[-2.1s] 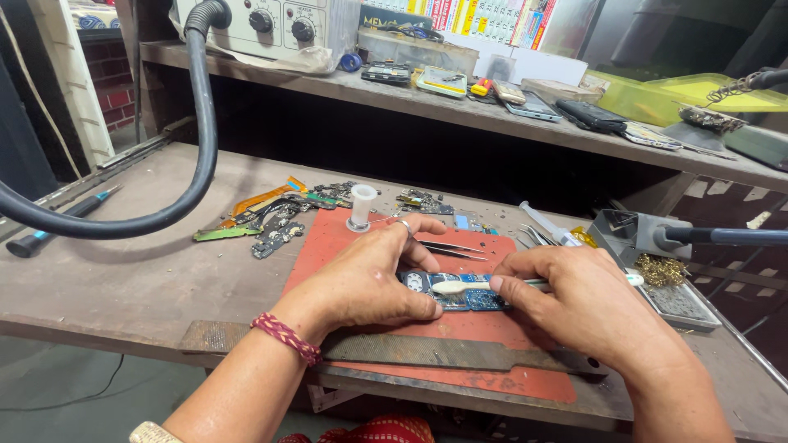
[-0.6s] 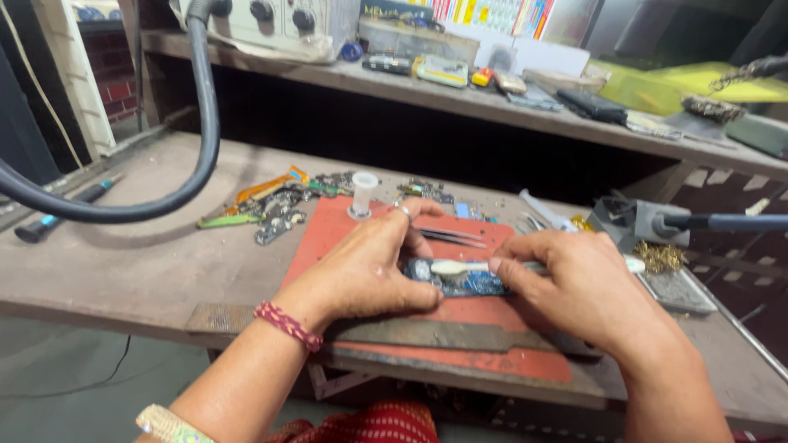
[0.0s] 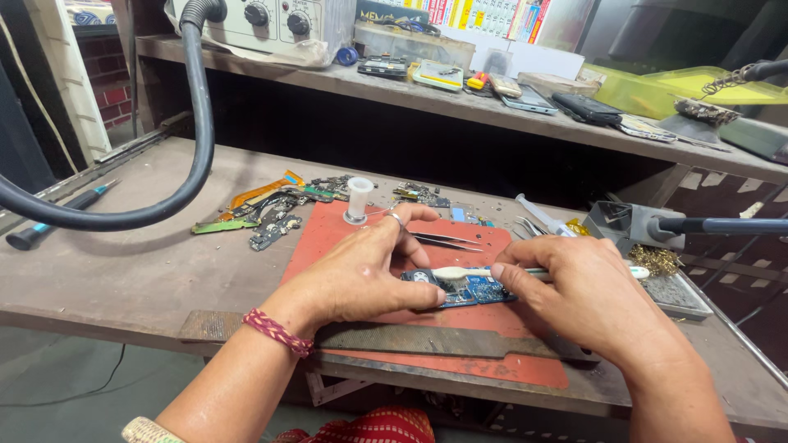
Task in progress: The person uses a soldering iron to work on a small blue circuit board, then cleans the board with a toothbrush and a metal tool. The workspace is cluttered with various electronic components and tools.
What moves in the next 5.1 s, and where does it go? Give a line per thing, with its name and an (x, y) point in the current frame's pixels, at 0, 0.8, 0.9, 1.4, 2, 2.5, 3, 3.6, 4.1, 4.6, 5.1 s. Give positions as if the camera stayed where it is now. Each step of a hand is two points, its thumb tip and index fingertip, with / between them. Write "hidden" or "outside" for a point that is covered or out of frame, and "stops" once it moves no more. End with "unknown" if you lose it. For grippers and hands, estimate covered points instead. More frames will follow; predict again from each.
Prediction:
left hand: (435, 303)/(435, 216) (422, 307)/(439, 218) (419, 307)/(436, 220) (424, 308)/(434, 223) stops
right hand: (493, 268)/(503, 269) (504, 272)/(506, 278) (511, 278)/(512, 285) (498, 277)/(504, 279) (513, 286)/(519, 290) (508, 284)/(510, 281) (516, 261)/(520, 259) (500, 264)/(502, 271) (499, 274)/(502, 278) (500, 269)/(506, 275) (511, 273)/(516, 273)

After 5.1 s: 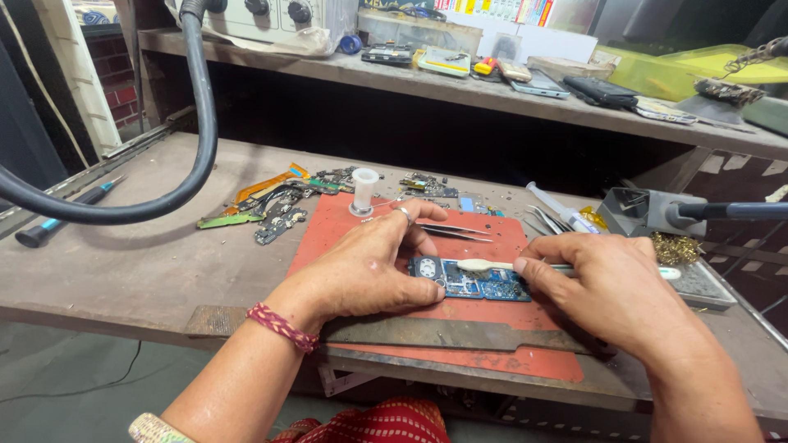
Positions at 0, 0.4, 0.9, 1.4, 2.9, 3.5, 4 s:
white and green toothbrush: (568, 268) (567, 264) (566, 265) (568, 259) (529, 256) (522, 261) (521, 263)
right hand: (522, 264)/(527, 264) (515, 263)/(525, 257) (519, 264)/(528, 268) (521, 259)/(531, 261) (480, 254)/(491, 246) (479, 266)/(488, 259) (479, 268)/(484, 267)

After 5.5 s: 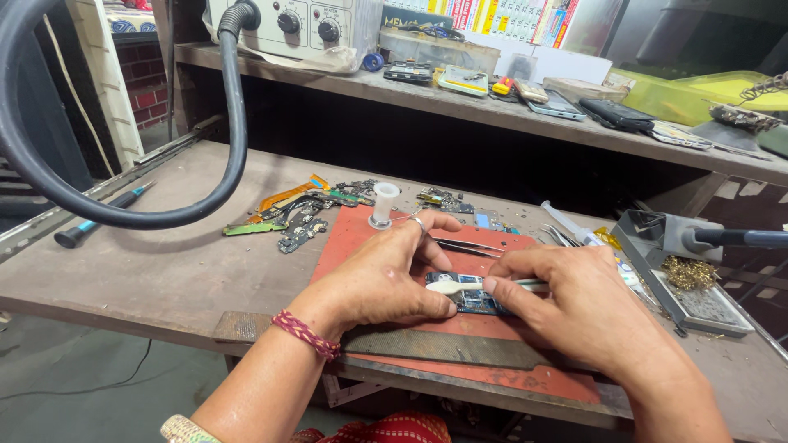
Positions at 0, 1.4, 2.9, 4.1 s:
white and green toothbrush: (533, 284) (533, 289) (550, 276) (552, 281)
left hand: (445, 315)/(459, 232) (436, 315)/(458, 239) (440, 300)/(450, 239) (440, 308)/(453, 234)
right hand: (503, 291)/(506, 291) (482, 289)/(493, 287) (497, 275)/(511, 273) (496, 281)/(511, 282)

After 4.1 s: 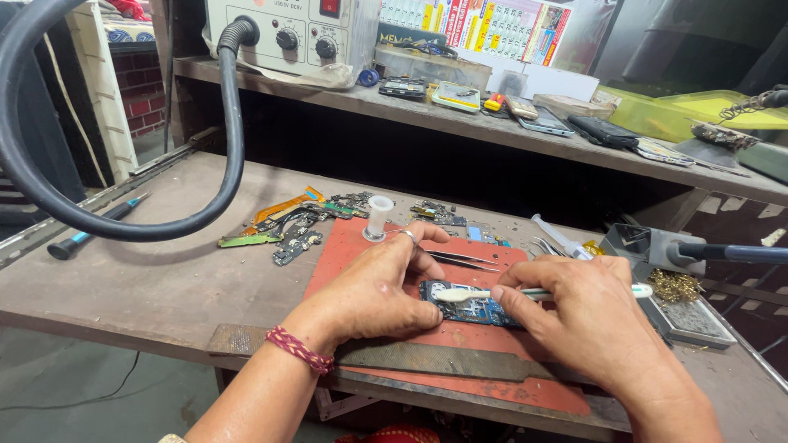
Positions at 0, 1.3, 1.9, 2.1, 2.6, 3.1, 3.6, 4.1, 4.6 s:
white and green toothbrush: (543, 293) (590, 299) (593, 323) stops
curved-tip metal tweezers: hidden hidden hidden hidden hidden hidden (542, 207) (475, 203) (421, 227)
left hand: (433, 319)/(446, 245) (432, 299)/(432, 261) (436, 298)/(437, 264) (439, 294)/(439, 256) (443, 292)/(440, 260) (445, 290)/(441, 261) (445, 288)/(441, 260) (448, 260)/(444, 220) (390, 211)/(392, 201)
right hand: (488, 292)/(503, 294) (565, 290)/(563, 275) (577, 274)/(574, 265) (569, 265)/(569, 258) (558, 265)/(558, 256) (554, 256)/(566, 246) (538, 213)/(551, 214) (497, 191)/(487, 200) (467, 221)/(470, 231)

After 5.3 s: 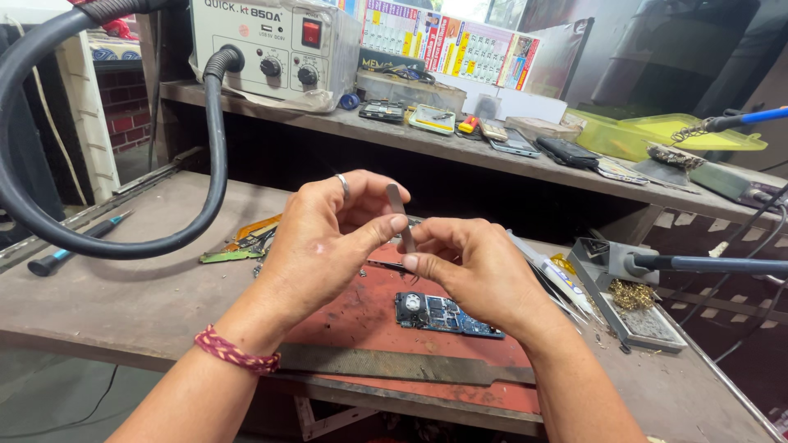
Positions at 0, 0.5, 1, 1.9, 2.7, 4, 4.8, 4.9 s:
curved-tip metal tweezers: (403, 231) (425, 235) (416, 249) (422, 250) (414, 253) (418, 250) stops
left hand: (404, 218)/(404, 205) (388, 270)/(394, 250) (403, 307)/(409, 264) (400, 326)/(412, 279) (398, 328)/(412, 285) (399, 328)/(411, 281) (397, 328)/(412, 287) (397, 328)/(412, 288)
right hand: (408, 261)/(403, 253) (417, 260)/(420, 257) (413, 275)/(408, 263) (421, 274)/(419, 271) (412, 275)/(419, 273) (418, 268)/(419, 263) (419, 263)/(419, 256) (422, 270)/(418, 266)

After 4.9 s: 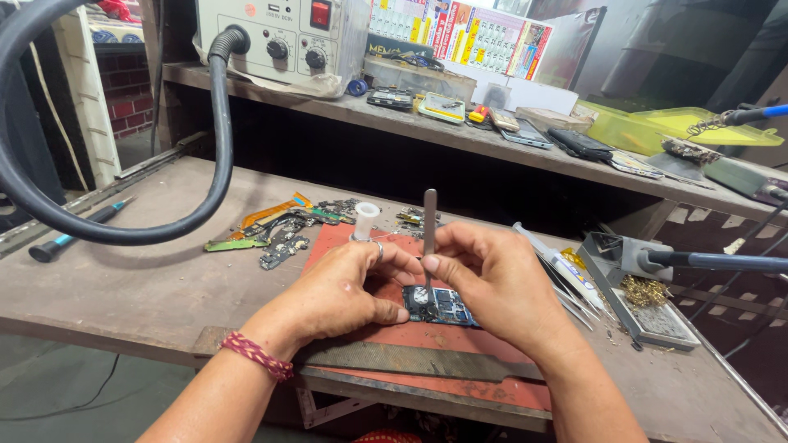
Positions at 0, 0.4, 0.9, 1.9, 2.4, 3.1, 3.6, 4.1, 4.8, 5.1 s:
curved-tip metal tweezers: (428, 244) (416, 254) (409, 255) (403, 277) (399, 269) (409, 266) (415, 268) (419, 266) (430, 253) (427, 250)
right hand: (430, 263)/(426, 259) (415, 276)/(410, 270) (410, 278)/(402, 269) (409, 294)/(388, 278) (410, 290)/(399, 280) (409, 292)/(398, 275) (410, 293)/(411, 287) (412, 290)/(404, 282) (422, 276)/(422, 268) (420, 272)/(421, 268)

